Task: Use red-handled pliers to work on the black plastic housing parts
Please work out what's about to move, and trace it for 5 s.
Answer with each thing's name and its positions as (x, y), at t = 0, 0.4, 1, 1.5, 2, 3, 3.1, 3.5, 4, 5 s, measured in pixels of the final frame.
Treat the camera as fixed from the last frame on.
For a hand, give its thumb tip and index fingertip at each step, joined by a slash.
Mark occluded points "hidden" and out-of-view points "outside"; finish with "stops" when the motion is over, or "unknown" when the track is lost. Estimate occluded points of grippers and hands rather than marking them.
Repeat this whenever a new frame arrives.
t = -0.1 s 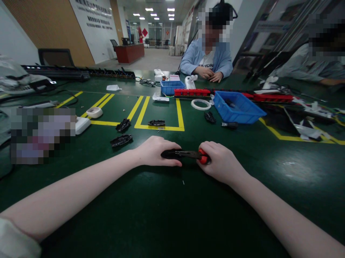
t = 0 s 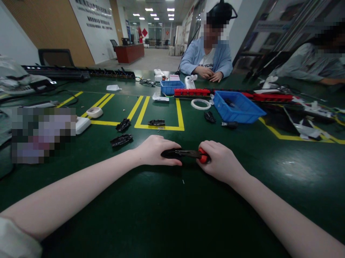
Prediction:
left hand: (181, 164)/(181, 152) (181, 165)/(178, 154) (182, 166)/(178, 153) (182, 165)/(178, 154) (182, 164)/(180, 153) (182, 169)/(180, 148) (181, 171)/(179, 151) (181, 170)/(177, 160) stops

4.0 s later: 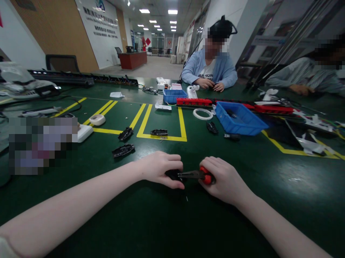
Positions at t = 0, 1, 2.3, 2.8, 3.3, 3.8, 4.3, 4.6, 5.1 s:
red-handled needle-nose pliers: (204, 176) (204, 176) (206, 161) (208, 163) (210, 163) (210, 167) (208, 171) stops
black plastic housing: (174, 175) (174, 175) (175, 161) (175, 160) (172, 159) (173, 161) (172, 164) stops
left hand: (184, 188)/(178, 174) (185, 188)/(178, 174) (183, 169)/(180, 158) (182, 167)/(180, 155) (177, 167)/(180, 154) (179, 167)/(180, 157) (179, 171)/(180, 161) stops
right hand: (202, 176)/(202, 174) (202, 177)/(201, 174) (199, 165)/(203, 157) (204, 168)/(207, 153) (213, 169)/(212, 158) (210, 173)/(210, 159) (210, 177)/(209, 160) (207, 179)/(207, 162) (207, 179)/(208, 165)

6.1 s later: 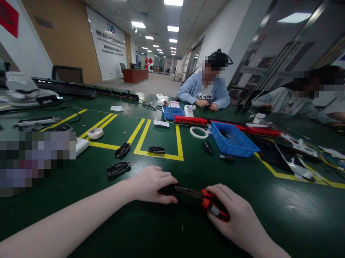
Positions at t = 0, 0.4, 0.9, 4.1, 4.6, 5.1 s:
red-handled needle-nose pliers: (206, 199) (204, 197) (205, 193) (210, 188) stops
black plastic housing: (168, 190) (169, 191) (167, 186) (166, 182) stops
right hand: (211, 207)/(204, 190) (209, 206)/(203, 190) (207, 201)/(204, 183) unknown

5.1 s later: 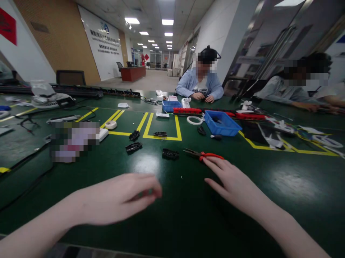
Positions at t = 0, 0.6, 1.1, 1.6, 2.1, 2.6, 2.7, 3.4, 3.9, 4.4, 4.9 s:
red-handled needle-nose pliers: (202, 156) (196, 154) (198, 158) (198, 161) (198, 162) (197, 163) (198, 163) (198, 164) (197, 164) (201, 161) (200, 174)
left hand: (155, 197)/(158, 194) (174, 159)/(176, 149) (176, 159)/(179, 155) (176, 161)/(181, 158) (176, 160)/(179, 158) (176, 162)/(179, 154) (175, 161)/(179, 154) (179, 170)/(187, 168) (179, 178)/(182, 180) (177, 165)/(178, 166) (172, 155)/(173, 156)
right hand: (209, 180)/(204, 162) (196, 157)/(198, 154) (197, 163)/(196, 156) (195, 166)/(195, 158) (196, 167)/(195, 159) (195, 168)/(195, 160) (195, 168)/(195, 160) (194, 169)/(196, 161) (195, 170)/(195, 161) (198, 166)/(199, 156) (201, 181)/(196, 168)

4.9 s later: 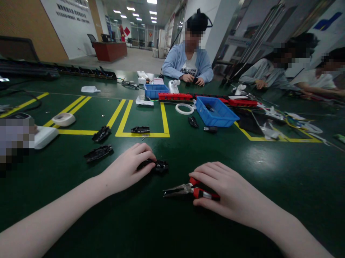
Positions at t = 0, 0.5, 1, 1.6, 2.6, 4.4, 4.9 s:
red-handled needle-nose pliers: (195, 188) (194, 188) (197, 174) (196, 173) (188, 174) hidden hidden
black plastic housing: (157, 166) (157, 167) (160, 175) (157, 173) (152, 173) (157, 176) (158, 176)
left hand: (155, 163)/(156, 163) (153, 162)/(157, 163) (157, 171)/(159, 170) (158, 176)/(158, 169) (160, 178)/(162, 166) (162, 188)/(160, 170) (161, 186)/(164, 168)
right hand: (197, 200)/(189, 180) (194, 199)/(188, 179) (195, 183)/(192, 164) (195, 182)/(193, 163) (186, 182)/(186, 169) unknown

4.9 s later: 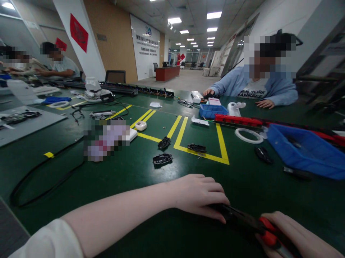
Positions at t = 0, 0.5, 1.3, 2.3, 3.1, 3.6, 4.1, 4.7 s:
red-handled needle-nose pliers: hidden (276, 219) (267, 212) (260, 203) (262, 215) (255, 216) stops
black plastic housing: (220, 211) (222, 206) (216, 201) (215, 195) (216, 188) (217, 184) (218, 187) (218, 187)
left hand: (224, 225)/(228, 204) (214, 200)/(225, 202) (220, 206)/(221, 200) (221, 206)/(220, 197) (215, 197)/(218, 194) (212, 190)/(217, 191) stops

